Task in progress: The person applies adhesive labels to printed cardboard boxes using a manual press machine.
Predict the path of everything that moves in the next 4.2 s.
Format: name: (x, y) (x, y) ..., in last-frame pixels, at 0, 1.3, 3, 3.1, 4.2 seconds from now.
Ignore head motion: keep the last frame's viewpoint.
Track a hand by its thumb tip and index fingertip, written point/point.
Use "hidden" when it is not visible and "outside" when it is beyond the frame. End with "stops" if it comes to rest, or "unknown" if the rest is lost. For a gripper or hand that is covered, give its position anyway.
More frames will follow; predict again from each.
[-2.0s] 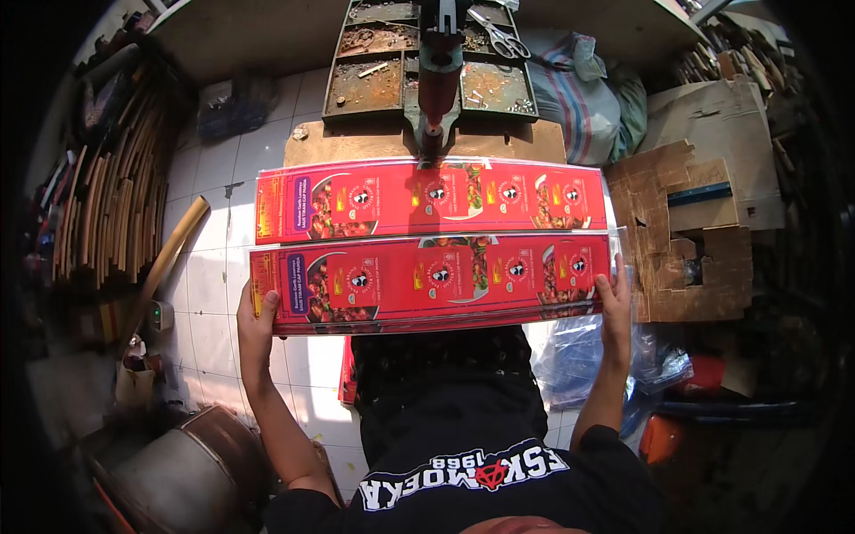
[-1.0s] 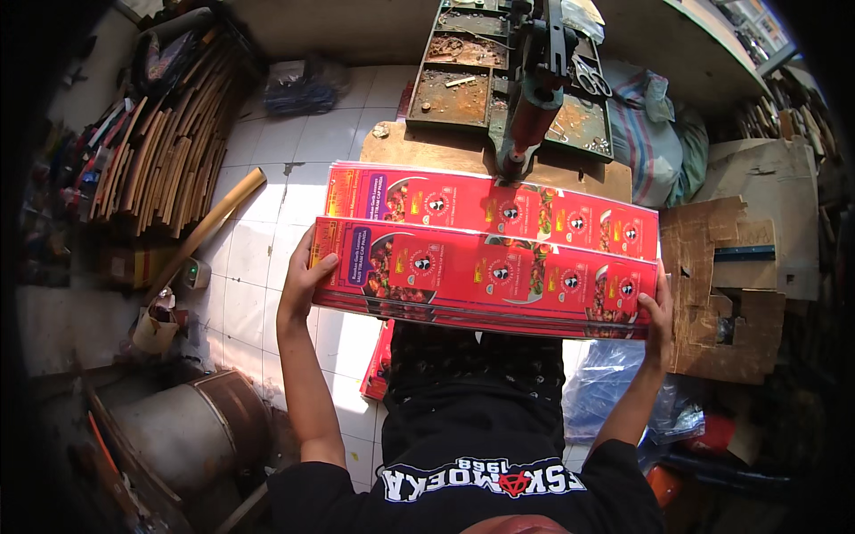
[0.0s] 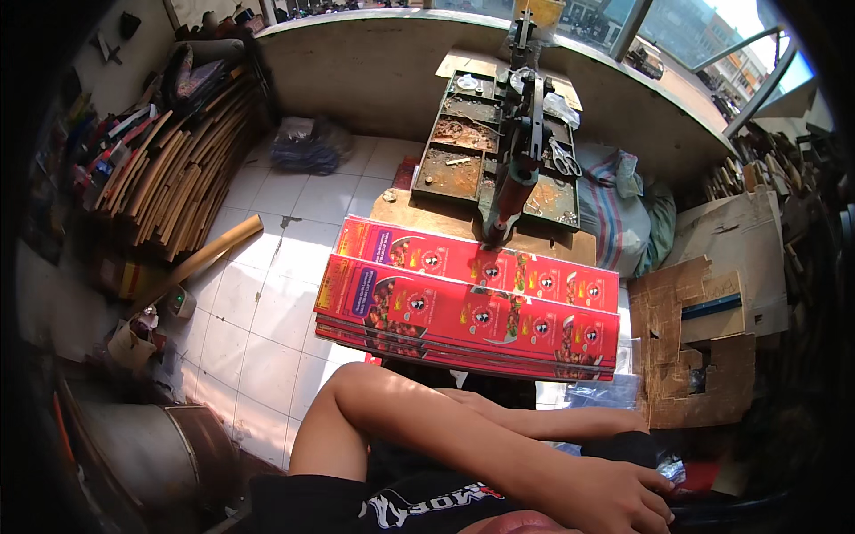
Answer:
left hand: outside (443, 183)/(445, 180) (411, 184)/(412, 181) stops
right hand: (447, 435)/(423, 414) (506, 348)/(500, 335) (578, 206)/(563, 216) stops

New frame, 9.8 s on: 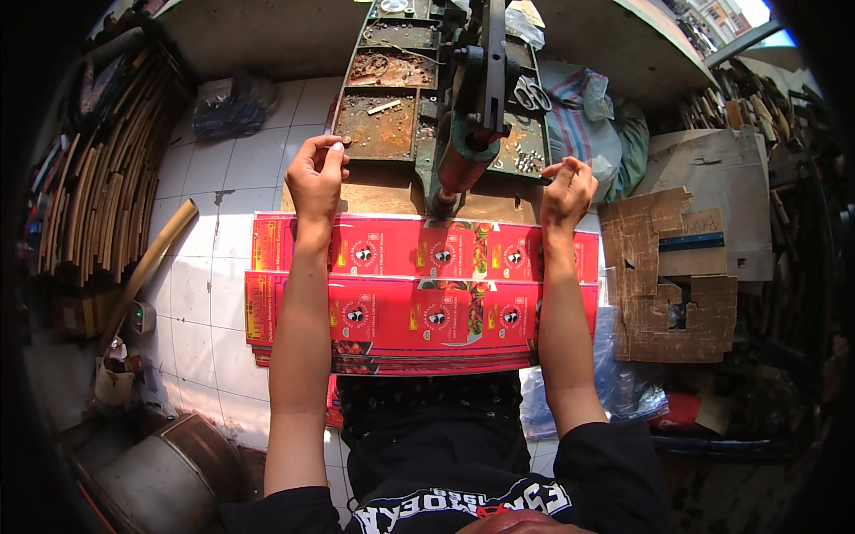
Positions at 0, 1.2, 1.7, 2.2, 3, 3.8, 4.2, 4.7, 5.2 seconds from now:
right hand: (571, 160)/(547, 173) (572, 159)/(550, 169) (566, 158)/(544, 162) (571, 160)/(548, 173) (561, 158)/(537, 167) (561, 159)/(537, 166) (561, 159)/(536, 165) (548, 160)/(531, 154) (543, 159)/(530, 150)

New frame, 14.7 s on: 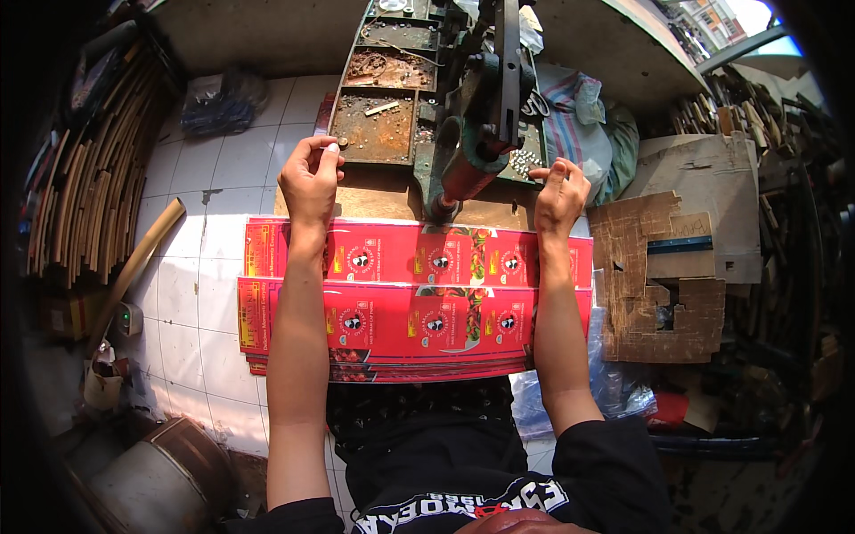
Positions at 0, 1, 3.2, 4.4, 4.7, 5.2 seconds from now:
right hand: (559, 165)/(536, 174) (563, 164)/(546, 162) (550, 162)/(534, 160) (546, 162)/(535, 155) (535, 163)/(527, 153) (539, 163)/(530, 156)

